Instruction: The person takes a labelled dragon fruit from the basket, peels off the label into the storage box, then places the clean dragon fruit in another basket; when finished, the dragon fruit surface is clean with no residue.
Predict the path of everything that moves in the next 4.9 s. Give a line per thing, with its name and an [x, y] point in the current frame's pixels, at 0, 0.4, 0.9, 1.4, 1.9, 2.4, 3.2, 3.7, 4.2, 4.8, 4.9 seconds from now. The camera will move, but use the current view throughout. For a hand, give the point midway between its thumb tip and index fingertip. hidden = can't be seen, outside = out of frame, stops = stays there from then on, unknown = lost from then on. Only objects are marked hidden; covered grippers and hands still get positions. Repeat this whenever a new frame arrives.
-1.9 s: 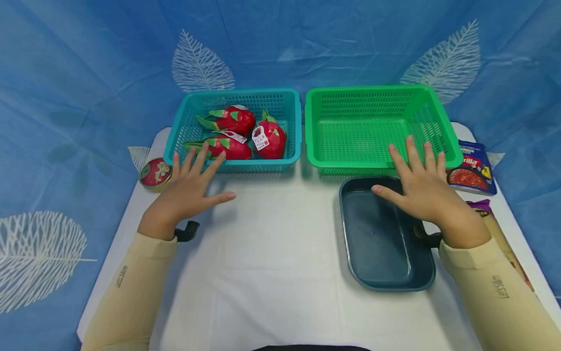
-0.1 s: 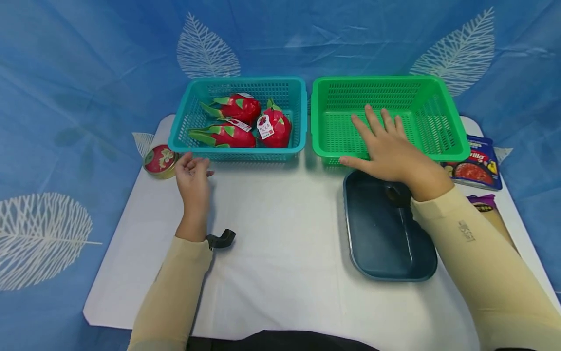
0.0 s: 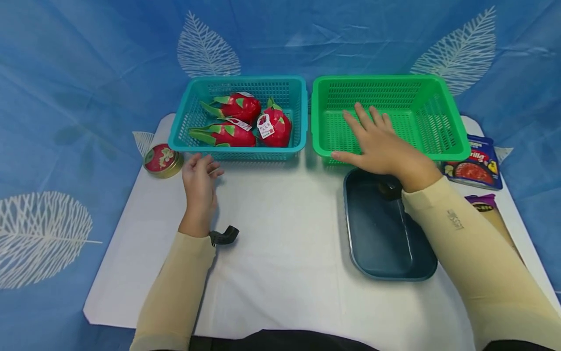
red dragon fruit: [274, 127] [274, 127] [274, 127] [271, 125] [271, 124] [271, 123] [269, 122] [270, 117] [274, 106] [274, 153] [275, 169]
white fruit label sticker: [265, 126] [265, 126] [265, 126] [263, 123] [263, 124] [262, 124] [261, 121] [262, 113] [268, 101] [271, 152] [272, 171]
right hand: [343, 133] [310, 122] [276, 121] [270, 114] [269, 121] [269, 121] [269, 120] [270, 112] [274, 101] [276, 149] [276, 165]

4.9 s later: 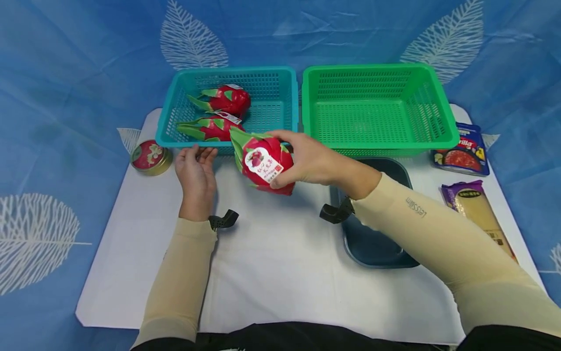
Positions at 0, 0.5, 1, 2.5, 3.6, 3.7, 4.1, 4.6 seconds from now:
red dragon fruit: [266, 163] [278, 201] [278, 208] stops
white fruit label sticker: [263, 165] [277, 205] [277, 214] [277, 211] [276, 210] [277, 211] [276, 212] [273, 208]
left hand: [194, 145] [194, 144] [194, 143] [259, 199] [272, 207] stops
right hand: [267, 158] [280, 201] [280, 209] [280, 207] [277, 194] [275, 198] [272, 203] [273, 203]

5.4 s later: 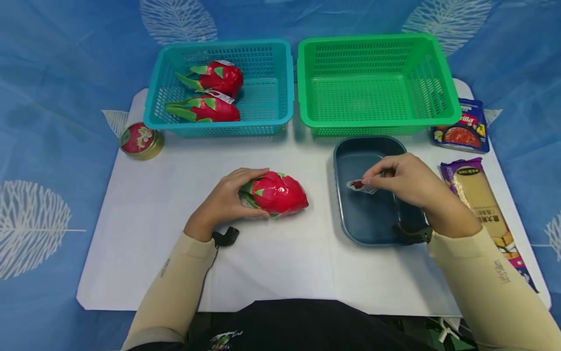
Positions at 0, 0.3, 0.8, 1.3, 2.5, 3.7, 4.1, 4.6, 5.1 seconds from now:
red dragon fruit: [276, 194] [276, 193] [277, 193] [276, 193] hidden [278, 194] [276, 192] [276, 188] [286, 164]
white fruit label sticker: [361, 186] [364, 183] [366, 171] stops
right hand: [367, 178] [365, 177] [368, 167] [365, 162] [352, 149] [438, 119] stops

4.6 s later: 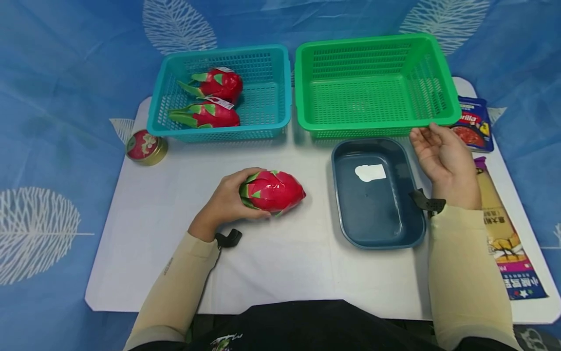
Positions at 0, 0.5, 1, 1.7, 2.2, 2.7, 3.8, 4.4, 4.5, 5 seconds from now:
red dragon fruit: [273, 191] [281, 166] [323, 102] [358, 91] [376, 94] [366, 106] stops
left hand: [268, 192] [275, 166] [316, 103] [357, 89] [375, 93] [366, 104] [359, 103] [356, 101] [356, 100] [343, 94]

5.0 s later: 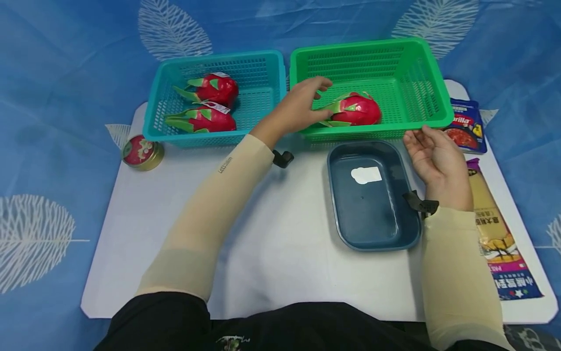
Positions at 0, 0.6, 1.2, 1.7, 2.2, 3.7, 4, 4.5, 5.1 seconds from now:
left hand: [336, 98] [266, 93] [170, 135] [180, 132] stops
right hand: [428, 123] [428, 122] [428, 123] [427, 123] [432, 134] [229, 114] [223, 121] [221, 114] [218, 115]

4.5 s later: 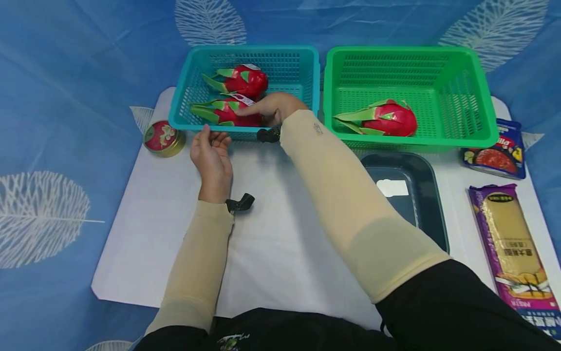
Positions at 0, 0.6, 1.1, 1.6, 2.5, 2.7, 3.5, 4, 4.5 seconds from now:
red dragon fruit: [235, 112] [235, 111] [235, 104] [235, 103] [232, 99] [231, 98] [237, 93] [252, 87] [283, 98]
right hand: [249, 108] [246, 108] [244, 100] [242, 99] [238, 95] [237, 93] [245, 86] [261, 78] [297, 90]

